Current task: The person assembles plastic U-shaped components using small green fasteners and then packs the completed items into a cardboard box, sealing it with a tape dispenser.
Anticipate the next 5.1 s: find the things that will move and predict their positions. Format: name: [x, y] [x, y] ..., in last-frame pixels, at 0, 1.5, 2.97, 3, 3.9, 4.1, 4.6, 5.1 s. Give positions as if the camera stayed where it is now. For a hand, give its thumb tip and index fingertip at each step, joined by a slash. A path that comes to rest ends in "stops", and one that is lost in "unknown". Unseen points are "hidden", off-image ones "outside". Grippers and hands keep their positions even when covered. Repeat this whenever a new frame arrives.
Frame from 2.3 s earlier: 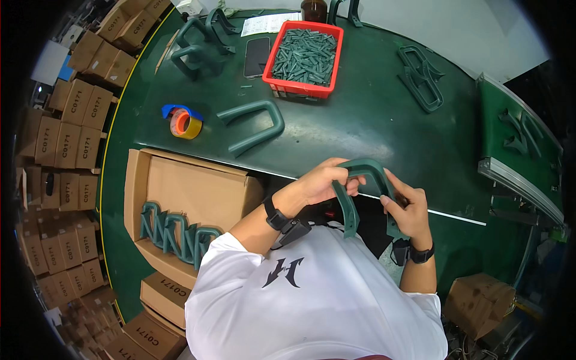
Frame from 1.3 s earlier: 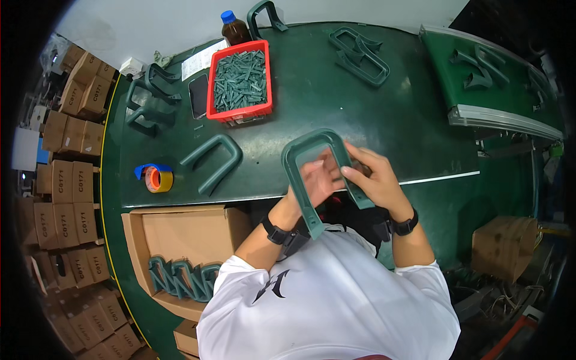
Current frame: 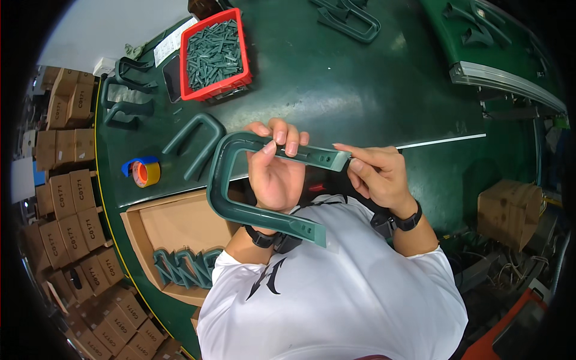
green U-shaped plastic handle: [219, 175] [212, 183] [232, 110] [232, 110] [223, 112] [218, 112] [243, 120] [251, 123]
small trimming knife with red handle: [353, 160] [347, 158] [331, 180] [331, 180] [325, 183] stops
left hand: [273, 146]/[264, 131] [259, 143]/[248, 131] [221, 135]/[256, 159] [222, 135]/[256, 158] [218, 133]/[251, 156] [215, 131]/[246, 153] [223, 147]/[268, 171] [225, 152]/[276, 175]
right hand: [352, 161]/[336, 143] [344, 164]/[340, 151] [329, 183]/[308, 166] [329, 181]/[308, 165] [325, 187]/[323, 176] [315, 205]/[307, 193] [328, 183]/[309, 167] [323, 182]/[306, 169]

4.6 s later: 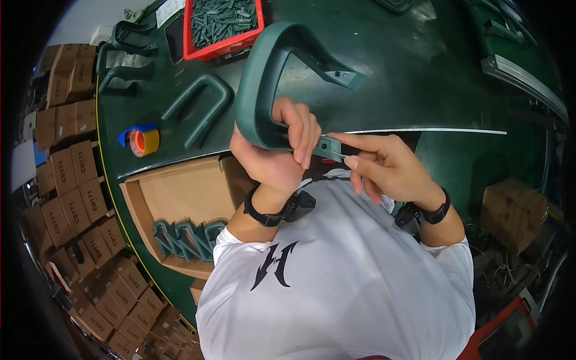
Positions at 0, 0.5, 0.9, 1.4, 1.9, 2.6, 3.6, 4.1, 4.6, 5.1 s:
green U-shaped plastic handle: [258, 79] [270, 83] [264, 85] [265, 84] [238, 67] [245, 68] [184, 109] [159, 154] [179, 158] [152, 219]
green U-shaped plastic handle: [219, 85] [219, 85] [219, 85] [219, 85] [219, 85] [219, 85] [219, 85] [219, 85] [187, 109] [139, 193]
small trimming knife with red handle: [351, 158] [346, 159] [345, 162] [343, 159] [361, 146] [340, 166] [334, 112] hidden hidden hidden
left hand: [231, 112]/[286, 143] [234, 118]/[296, 148] [226, 120]/[290, 151] [227, 118]/[287, 150] [233, 85]/[240, 110] [241, 90]/[242, 108] [195, 122]/[222, 157] [156, 179]/[149, 174] [230, 130]/[215, 104] [174, 195]/[155, 187]
right hand: [352, 161]/[331, 140] [347, 159]/[327, 142] [349, 163]/[327, 147] [347, 160]/[323, 147] [361, 144]/[338, 134] [319, 147]/[305, 146] [339, 117]/[287, 105] [226, 130]/[202, 127] [281, 99]/[266, 85] [362, 33]/[355, 23]

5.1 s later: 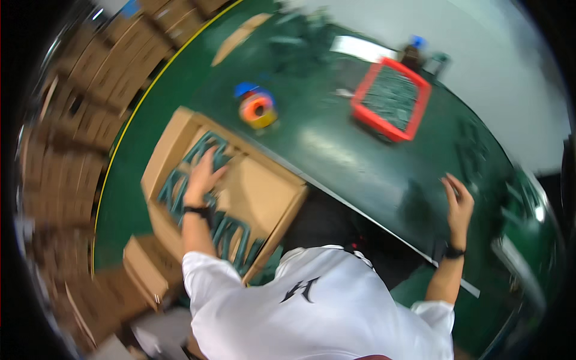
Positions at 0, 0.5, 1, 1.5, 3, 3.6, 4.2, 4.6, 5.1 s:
green U-shaped plastic handle: [191, 166] [194, 154] [195, 167] stops
green U-shaped plastic handle: [472, 171] [472, 172] [447, 203] [426, 211] [404, 212] [438, 216] [394, 207] [382, 197] [390, 206]
small trimming knife with red handle: hidden [481, 185] [447, 218] hidden hidden hidden hidden [420, 245] [421, 251]
left hand: [224, 169]/[214, 147] [207, 153]/[194, 142] [413, 203]/[422, 177] [406, 206]/[414, 211] [381, 222]/[393, 219] [431, 110]/[425, 88] [401, 217]/[414, 205] [404, 193]/[410, 189] [410, 199]/[415, 195]
right hand: [448, 185]/[447, 175] [459, 174]/[468, 165] [473, 189]/[478, 179] [434, 241]/[435, 220] [412, 232]/[417, 212] [444, 240]/[445, 221] [435, 219]/[443, 201] [417, 247]/[423, 228] [419, 250]/[424, 231]

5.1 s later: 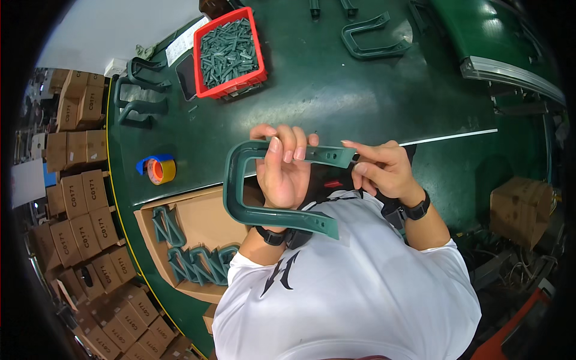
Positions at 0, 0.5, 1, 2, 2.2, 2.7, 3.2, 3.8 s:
green U-shaped plastic handle: [233, 182] [234, 174] [234, 196] [227, 192] [230, 190] [237, 189] [241, 197] [255, 200]
small trimming knife with red handle: [360, 163] [361, 158] [357, 156] [355, 164] [354, 163] [357, 152] [359, 155] [373, 141]
left hand: [275, 138]/[274, 131] [277, 136]/[279, 131] [276, 146]/[270, 138] [269, 145]/[265, 142] [274, 147]/[270, 145] [281, 148]/[276, 145] [283, 153]/[279, 149] [322, 157]/[295, 111]
right hand: [360, 163]/[342, 142] [361, 155]/[344, 147] [357, 157]/[351, 142] [357, 164]/[342, 136] [355, 163]/[334, 145] [360, 146]/[341, 145] [355, 152]/[347, 147] [352, 136]/[352, 153]

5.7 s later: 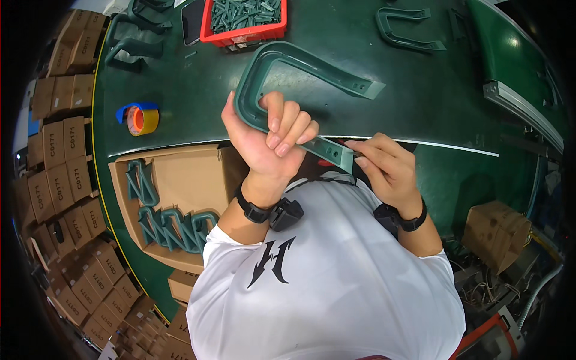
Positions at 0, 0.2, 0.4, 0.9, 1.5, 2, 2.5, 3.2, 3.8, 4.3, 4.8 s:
green U-shaped plastic handle: [250, 79] [250, 79] [249, 78] [247, 77] [255, 81] [234, 85] [223, 88] [242, 82] [256, 81] [242, 77] [235, 79]
small trimming knife with red handle: [358, 156] [355, 160] [350, 167] [353, 161] [351, 160] [366, 152] [366, 135] [354, 162] [347, 145] [352, 150] [352, 165]
left hand: [230, 91]/[264, 131] [230, 90]/[264, 128] [231, 91]/[262, 124] [239, 88]/[257, 116] [250, 89]/[262, 115] [214, 104]/[261, 131] [207, 108]/[254, 135] [219, 97]/[259, 133] [233, 92]/[267, 131] [221, 91]/[258, 127] [216, 95]/[252, 121]
right hand: [362, 156]/[354, 141] [356, 160]/[354, 151] [351, 171]/[349, 162] [354, 161]/[347, 140] [349, 159]/[339, 142] [347, 151]/[347, 151] [366, 132]/[361, 104] [352, 161]/[337, 137] [347, 146]/[333, 139] [351, 153]/[349, 141] [349, 167]/[344, 151]

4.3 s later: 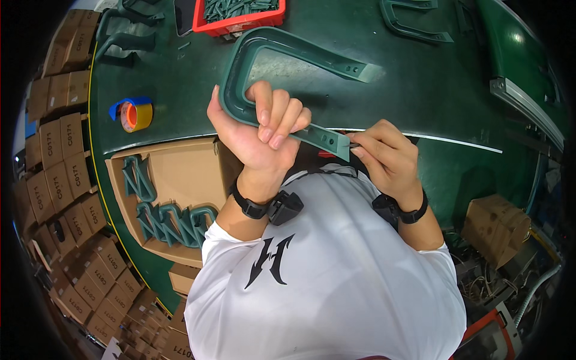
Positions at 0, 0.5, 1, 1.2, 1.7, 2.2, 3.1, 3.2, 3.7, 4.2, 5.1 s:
green U-shaped plastic handle: [235, 68] [228, 71] [241, 72] [243, 74] [251, 74] [254, 74] [257, 67] [257, 67] [266, 68] [262, 67] [258, 73]
small trimming knife with red handle: [355, 146] [355, 162] [351, 154] [352, 155] [366, 139] [333, 152] [338, 151] [338, 150] [330, 155] [330, 153] [349, 149]
left hand: [212, 85]/[253, 123] [208, 88]/[247, 117] [231, 85]/[251, 112] [231, 86]/[253, 111] [247, 85]/[260, 109] [246, 85]/[246, 109] [242, 80]/[252, 106] [243, 82]/[253, 107] [264, 89]/[252, 102] [256, 86]/[250, 103] [259, 96]/[243, 109]
right hand: [354, 149]/[352, 136] [352, 164]/[347, 147] [350, 151]/[344, 131] [351, 151]/[344, 132] [370, 137]/[365, 121] [340, 153]/[318, 142] [348, 156]/[360, 180] [348, 154]/[364, 180] [342, 161]/[325, 160] [341, 158]/[323, 155] [346, 157]/[340, 155]

